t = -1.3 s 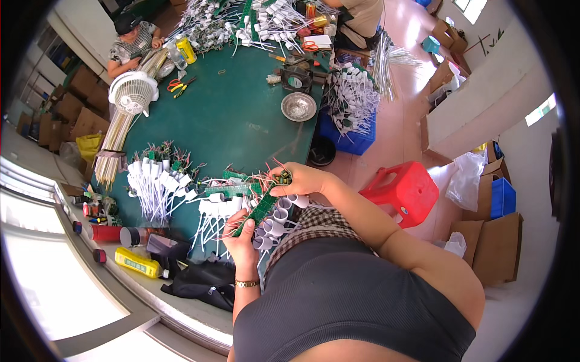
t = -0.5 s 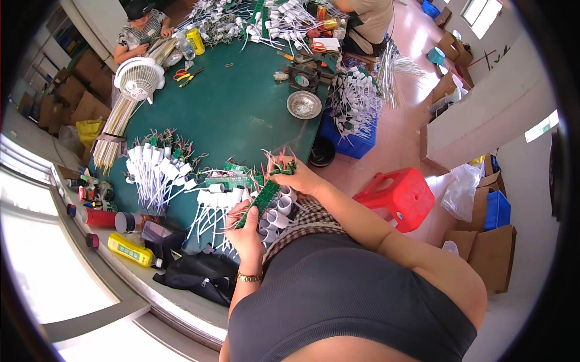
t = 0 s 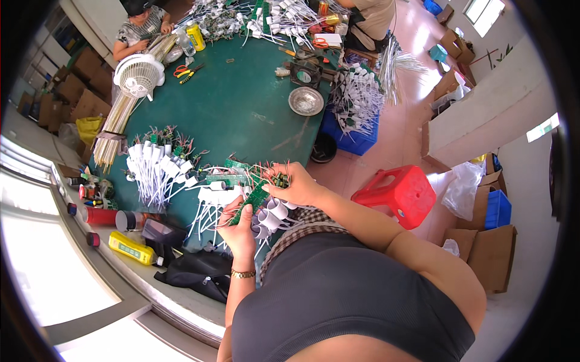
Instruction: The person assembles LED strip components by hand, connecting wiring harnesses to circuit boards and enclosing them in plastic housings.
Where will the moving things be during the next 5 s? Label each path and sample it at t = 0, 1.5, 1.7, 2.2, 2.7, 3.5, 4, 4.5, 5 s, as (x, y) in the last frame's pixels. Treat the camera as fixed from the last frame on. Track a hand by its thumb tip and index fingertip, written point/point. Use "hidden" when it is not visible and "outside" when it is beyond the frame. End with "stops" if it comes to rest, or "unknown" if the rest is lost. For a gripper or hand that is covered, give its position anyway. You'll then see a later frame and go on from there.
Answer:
green circuit board strip with white housings and wires: (264, 205) (261, 212) (266, 210) (265, 212) (269, 212) (276, 189) (289, 179) (282, 179) (209, 181)
left hand: (249, 205)/(239, 197) (253, 208)/(248, 204) (259, 208)/(253, 204) (262, 211)/(254, 202) (260, 210)/(253, 208) (251, 196)/(246, 189) (241, 168)/(235, 172) (298, 218)/(293, 190) (195, 207)/(186, 203)
right hand: (266, 191)/(266, 184) (262, 212)/(255, 191) (268, 210)/(257, 191) (268, 210)/(261, 195) (267, 211)/(262, 192) (280, 184)/(277, 169) (284, 172)/(283, 152) (280, 159)/(274, 141) (259, 180)/(244, 167)

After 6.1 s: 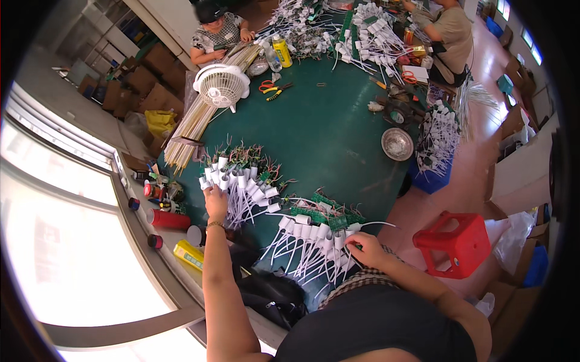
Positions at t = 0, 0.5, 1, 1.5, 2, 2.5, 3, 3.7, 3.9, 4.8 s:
green circuit board strip with white housings and wires: (333, 231) (331, 229) (339, 239) (335, 253) (335, 251) (340, 253) (339, 252) (341, 253) (344, 234) (255, 190)
left hand: (223, 193)/(218, 185) (307, 216)/(303, 213) (330, 233)/(327, 229) (326, 238)/(335, 230) (323, 233)/(332, 230) (333, 235)/(325, 249) (333, 227)/(329, 236) (327, 224)/(320, 210) (342, 253)/(332, 225) (254, 200)/(242, 192)
right hand: (350, 248)/(347, 242) (343, 226)/(349, 212) (345, 233)/(343, 225) (330, 243)/(324, 241) (328, 240)/(323, 238) (334, 240)/(335, 244) (336, 241)/(328, 236) (330, 247)/(328, 240) (345, 216)/(346, 214) (348, 223)/(347, 220)

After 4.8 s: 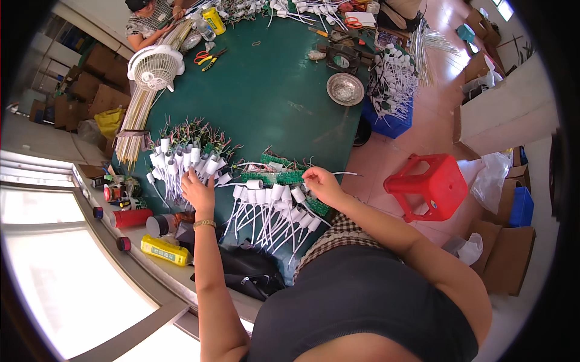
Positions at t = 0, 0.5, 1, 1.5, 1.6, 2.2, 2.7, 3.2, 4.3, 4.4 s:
green circuit board strip with white housings and wires: (270, 186) (270, 190) (297, 223) (301, 240) (298, 241) (306, 230) (295, 240) (300, 238) (305, 234) (305, 234)
left hand: (206, 177)/(191, 172) (247, 182)/(242, 181) (281, 226)/(283, 217) (285, 243)/(286, 233) (282, 244)/(283, 235) (291, 244)/(289, 233) (292, 243)/(292, 232) (303, 238)/(299, 230) stops
right hand: (306, 182)/(304, 178) (290, 183)/(293, 173) (317, 216)/(311, 202) (314, 226)/(314, 220) (308, 227)/(308, 221) (303, 224)/(288, 209) (306, 241)/(302, 233) (294, 230)/(293, 228) (326, 224)/(322, 219) (324, 223)/(322, 219)

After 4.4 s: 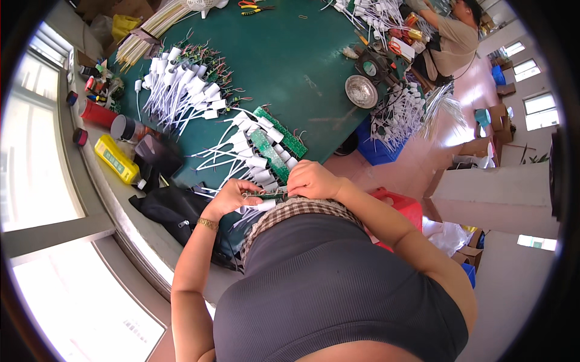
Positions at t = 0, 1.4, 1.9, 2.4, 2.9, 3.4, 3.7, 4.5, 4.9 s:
green circuit board strip with white housings and wires: (266, 199) (303, 144) (280, 155) (273, 168) (269, 171) (277, 170) (270, 157) (283, 140) (278, 138)
left hand: (261, 203)/(261, 194) (233, 167)/(223, 156) (273, 135)/(273, 128) (260, 141)/(270, 131) (246, 142)/(268, 131) (264, 139)/(242, 120) (254, 123)/(232, 101) (277, 173)/(266, 154) (252, 174)/(246, 171)
right hand: (292, 195)/(291, 190) (312, 127)/(304, 123) (280, 137)/(273, 130) (260, 149)/(258, 149) (255, 159)/(254, 150) (263, 151)/(265, 147) (253, 139)/(256, 128) (287, 121)/(286, 114) (286, 119)/(278, 119)

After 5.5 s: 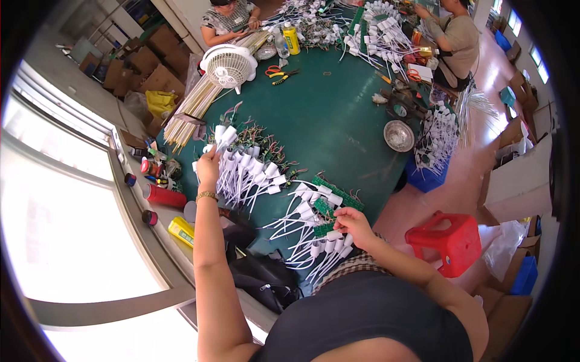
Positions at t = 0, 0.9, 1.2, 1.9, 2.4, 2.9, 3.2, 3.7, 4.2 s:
green circuit board strip with white housings and wires: (330, 239) (335, 234) (339, 240) (328, 242) (330, 242) (323, 243) stops
left hand: (217, 156)/(214, 147) (327, 231)/(325, 230) (327, 247)/(323, 239) (320, 242)/(318, 226) (321, 238)/(316, 224) (318, 241)/(310, 228) (303, 233)/(303, 222) (309, 236)/(306, 228) (302, 230)/(309, 219)
right hand: (339, 218)/(335, 216) (347, 219)/(355, 208) (344, 233)/(339, 231) (332, 224)/(320, 219) (327, 215)/(327, 217) (318, 225)/(323, 220) (316, 232)/(312, 226) (313, 233)/(318, 226) (311, 239)/(311, 231)

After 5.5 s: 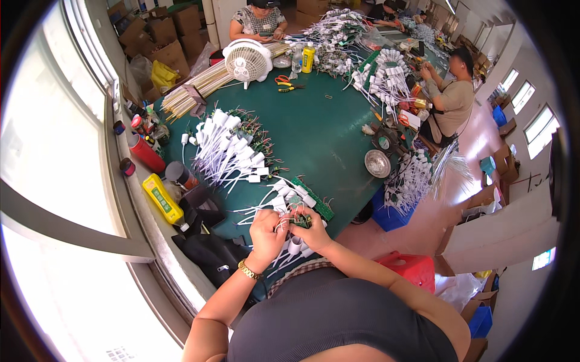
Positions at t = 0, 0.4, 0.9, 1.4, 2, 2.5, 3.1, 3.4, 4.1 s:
green circuit board strip with white housings and wires: (295, 232) (291, 224) (301, 221) (308, 219) (220, 121) (225, 125) stops
green circuit board strip with white housings and wires: hidden hidden hidden hidden (298, 219) (298, 219) (303, 229) (305, 235) (306, 241)
left hand: (285, 220)/(279, 225) (299, 224)/(276, 204) (304, 241)/(272, 199) (309, 247)/(304, 236) (217, 139)/(210, 125) (239, 153)/(237, 134) (291, 218)/(290, 192) (294, 231)/(300, 211) (306, 243)/(300, 226)
right hand: (288, 229)/(291, 219) (287, 225)/(284, 208) (306, 214)/(300, 206) (318, 199)/(305, 198) (305, 219)/(301, 219) (312, 224)/(311, 220) (312, 234)/(316, 223) (297, 240)/(295, 217) (303, 229)/(308, 228)

